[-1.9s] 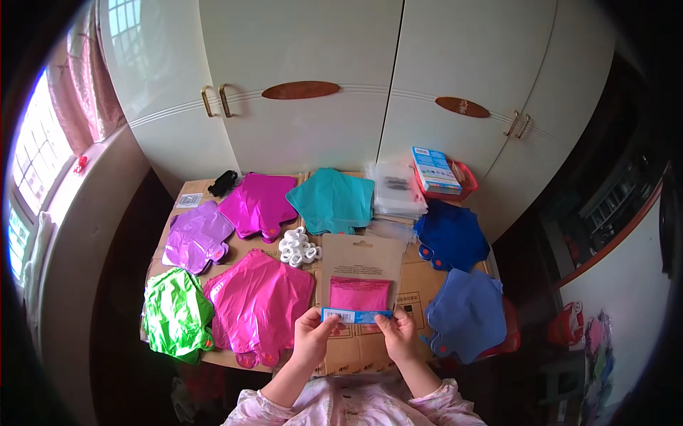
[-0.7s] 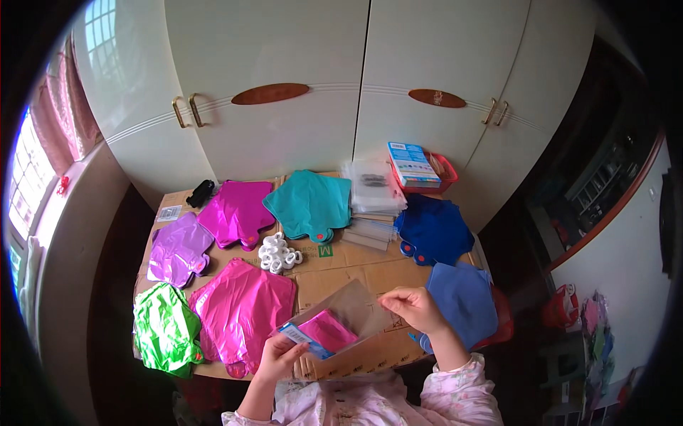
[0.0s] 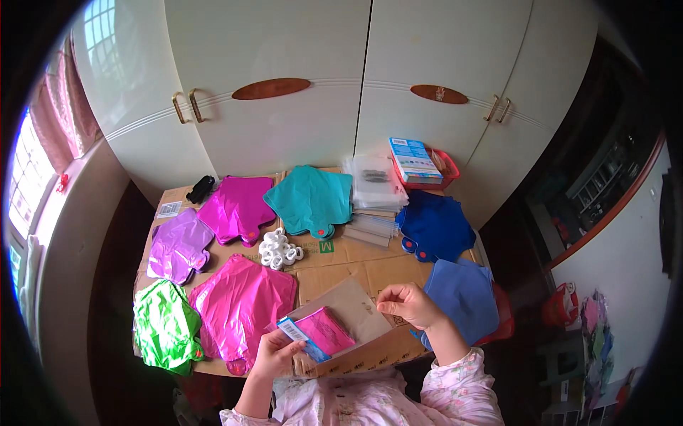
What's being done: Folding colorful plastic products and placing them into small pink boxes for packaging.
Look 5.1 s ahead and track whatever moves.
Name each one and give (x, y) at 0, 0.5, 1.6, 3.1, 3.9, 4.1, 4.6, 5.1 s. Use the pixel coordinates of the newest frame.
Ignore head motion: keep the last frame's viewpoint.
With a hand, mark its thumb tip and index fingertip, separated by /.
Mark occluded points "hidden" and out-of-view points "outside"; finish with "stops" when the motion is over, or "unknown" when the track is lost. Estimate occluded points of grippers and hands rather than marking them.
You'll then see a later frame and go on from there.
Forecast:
clear packet with folded pink balloons: (333, 321) (333, 320) (350, 303) (343, 294) (346, 298) stops
left hand: (302, 343)/(304, 334) (308, 347)/(310, 339) (334, 341)/(341, 329) (339, 332)/(340, 324) (341, 339)/(340, 330) (343, 340)/(341, 330) (343, 341)/(354, 321) (341, 344)/(352, 322)
right hand: (378, 308)/(375, 305) (375, 299)/(380, 294) (362, 277)/(360, 267) (382, 235)/(385, 232) (376, 335)/(376, 332) (371, 330)/(374, 324) (374, 335)/(371, 321) (376, 328)/(370, 320)

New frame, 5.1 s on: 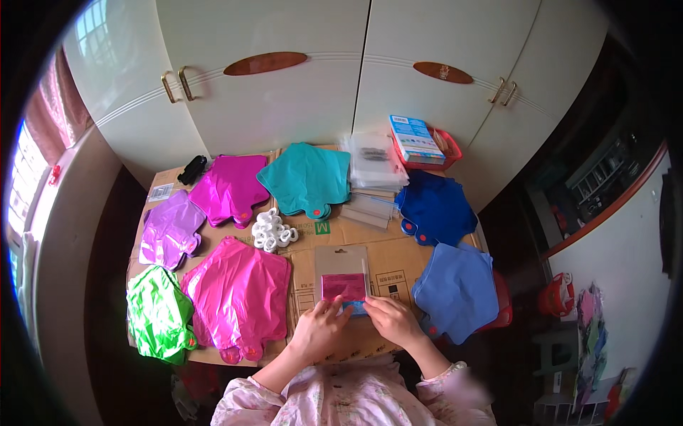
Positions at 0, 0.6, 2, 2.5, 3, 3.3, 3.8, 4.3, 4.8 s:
clear packet with folded pink balloons: (344, 281) (342, 282) (341, 283) (339, 282) (401, 294) (529, 300) hidden hidden hidden
left hand: (337, 330)/(349, 307) (364, 328)/(363, 322) (316, 311)/(311, 309) (328, 310)/(318, 300) (359, 328)/(365, 314) (347, 317)/(356, 316) (302, 359)/(306, 359) (230, 376)/(228, 376) (244, 382)/(245, 385)
right hand: (373, 314)/(367, 305) (378, 311)/(366, 304) (362, 313)/(365, 310) (361, 305)/(374, 284) (420, 324)/(419, 323) (522, 321)/(521, 320) (506, 293)/(507, 291) (252, 338)/(244, 321) (234, 338)/(236, 333)

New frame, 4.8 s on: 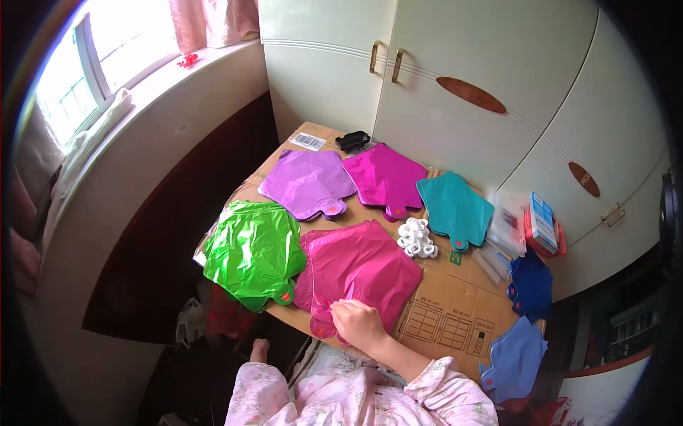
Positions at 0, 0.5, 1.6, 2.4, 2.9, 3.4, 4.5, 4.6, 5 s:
pink foil star balloon: (355, 272) (358, 269) (384, 249) (457, 312) (439, 320) (435, 324) stops
light blue foil star balloon: (515, 360) (515, 360) (515, 360) (515, 360) (515, 360) (519, 359) (548, 288) (540, 288) (533, 293)
dark blue foil star balloon: (530, 284) (530, 284) (530, 284) (530, 284) (530, 284) (530, 284) (530, 284) (530, 284) (525, 261)
left hand: (267, 344)/(265, 347) (228, 319)/(217, 315) (348, 311)/(335, 275) (401, 315)/(410, 289) (416, 343)/(436, 328) (487, 360)/(504, 350) (494, 310)/(508, 300) (494, 288)/(505, 280) (498, 283)/(508, 272)
right hand: (332, 313)/(335, 309) (337, 303)/(342, 302) (417, 243)/(413, 244) (427, 351)/(432, 343) (484, 363)/(493, 360) (493, 356)/(495, 360) (518, 287)/(518, 286) (508, 285)/(509, 286) (511, 280)/(511, 283)

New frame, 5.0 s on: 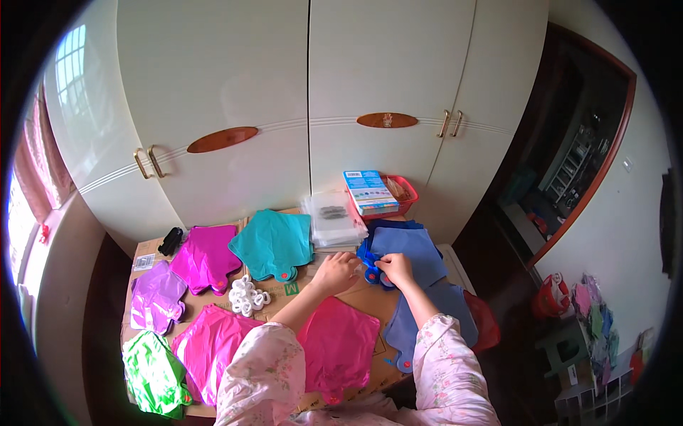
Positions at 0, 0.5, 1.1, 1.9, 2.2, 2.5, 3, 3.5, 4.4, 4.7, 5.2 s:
light blue foil star balloon: (409, 256) (378, 220) (326, 165) (282, 238) (292, 223) (265, 223) (214, 223) (201, 254) (205, 248) (204, 249) (191, 261)
dark blue foil star balloon: (376, 236) (410, 247) (269, 151) (225, 239) (208, 234) (190, 229) (159, 219) hidden hidden hidden hidden
teal foil star balloon: (271, 243) (271, 243) (271, 243) (269, 268) (266, 244) (323, 167) hidden hidden hidden hidden (211, 195)
magenta foil star balloon: (205, 257) (205, 257) (205, 257) (205, 257) (205, 257) (205, 257) (205, 257) (203, 264) (200, 276) (202, 277) (219, 234)
left hand: (356, 277)/(360, 262) (365, 279)/(372, 271) (299, 263)/(298, 252) (259, 275)/(258, 265) (267, 278)/(270, 271) (274, 275)/(276, 269) (221, 285)/(220, 280) (194, 296)/(195, 295) (203, 287)/(202, 278) (204, 287)/(201, 284) (204, 285)/(207, 278)
right hand: (375, 261)/(379, 263) (434, 234)/(432, 234) (311, 203)/(309, 202) (271, 265)/(276, 262) (280, 239)/(284, 241) (348, 154)/(350, 158) (206, 258)/(207, 257) (213, 289)/(215, 284) (207, 279)/(214, 273) (207, 276)/(214, 273) (245, 209)/(246, 211)

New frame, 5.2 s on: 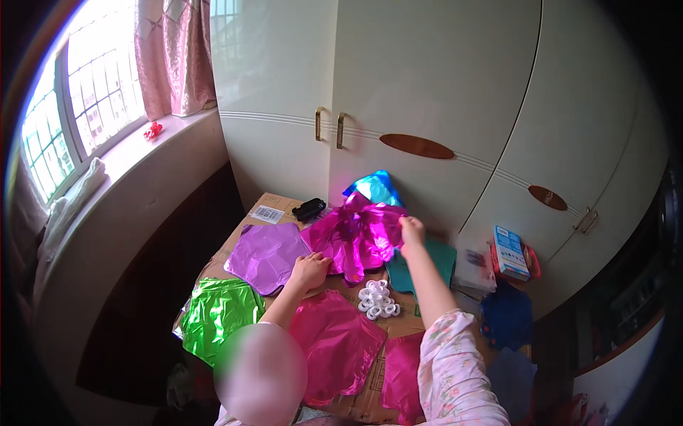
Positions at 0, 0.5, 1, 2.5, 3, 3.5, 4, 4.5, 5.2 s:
light blue foil star balloon: (327, 240) (309, 245) (290, 251) hidden (243, 316) (229, 321) (233, 317) (234, 317) hidden
teal foil star balloon: (374, 189) (400, 152) hidden hidden hidden hidden hidden hidden hidden
magenta foil star balloon: (361, 227) (391, 175) hidden hidden hidden hidden hidden hidden hidden
lilac foil star balloon: (266, 256) (266, 256) (266, 256) (320, 196) (203, 303) hidden hidden hidden hidden
green foil star balloon: (221, 314) (221, 314) (221, 314) (221, 314) (221, 314) (221, 314) (204, 357) (206, 353) (248, 266)
left hand: (325, 266)/(329, 261) (325, 269)/(323, 259) (259, 290)/(257, 278) (254, 281)/(245, 265) (226, 341)/(222, 313) (214, 337)/(210, 317) (225, 370)/(223, 363) (223, 365)/(218, 365) (217, 352)/(191, 337)
right hand: (399, 217)/(400, 219) (417, 178)/(419, 175) (272, 284)/(274, 284) (343, 187)/(346, 192) (241, 362)/(242, 360) (241, 366)/(245, 365) (238, 359)/(238, 351) (236, 360)/(241, 350) (276, 268)/(276, 264)

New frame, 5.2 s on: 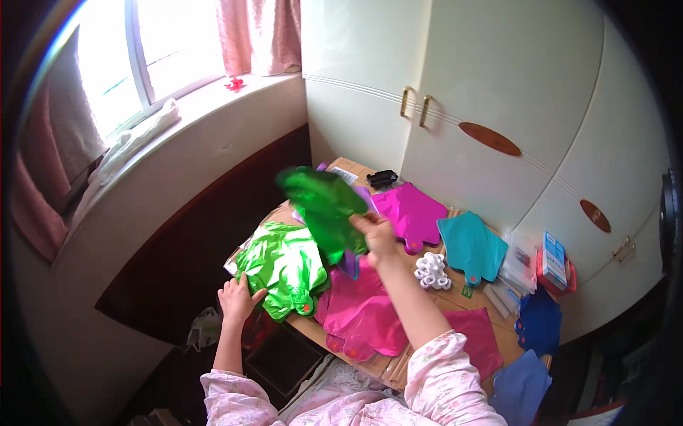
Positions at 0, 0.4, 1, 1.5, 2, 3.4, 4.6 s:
light blue foil star balloon: hidden hidden (462, 350) (455, 350) (449, 348) (440, 376) (435, 372)
green foil star balloon: (324, 211) (535, 234) (468, 319) (455, 322) hidden (463, 332) hidden
left hand: (264, 293)/(242, 274) (298, 293)/(290, 270) (425, 347)/(431, 339) (412, 331)/(420, 321) (415, 330)/(427, 325) (406, 412)/(405, 418) (409, 390)/(414, 413)
right hand: (352, 217)/(352, 214) (541, 269)/(550, 271) (422, 391)/(427, 386) (481, 360)/(500, 351) (481, 355)/(494, 346) (471, 331)/(477, 321) (467, 318)/(470, 327)

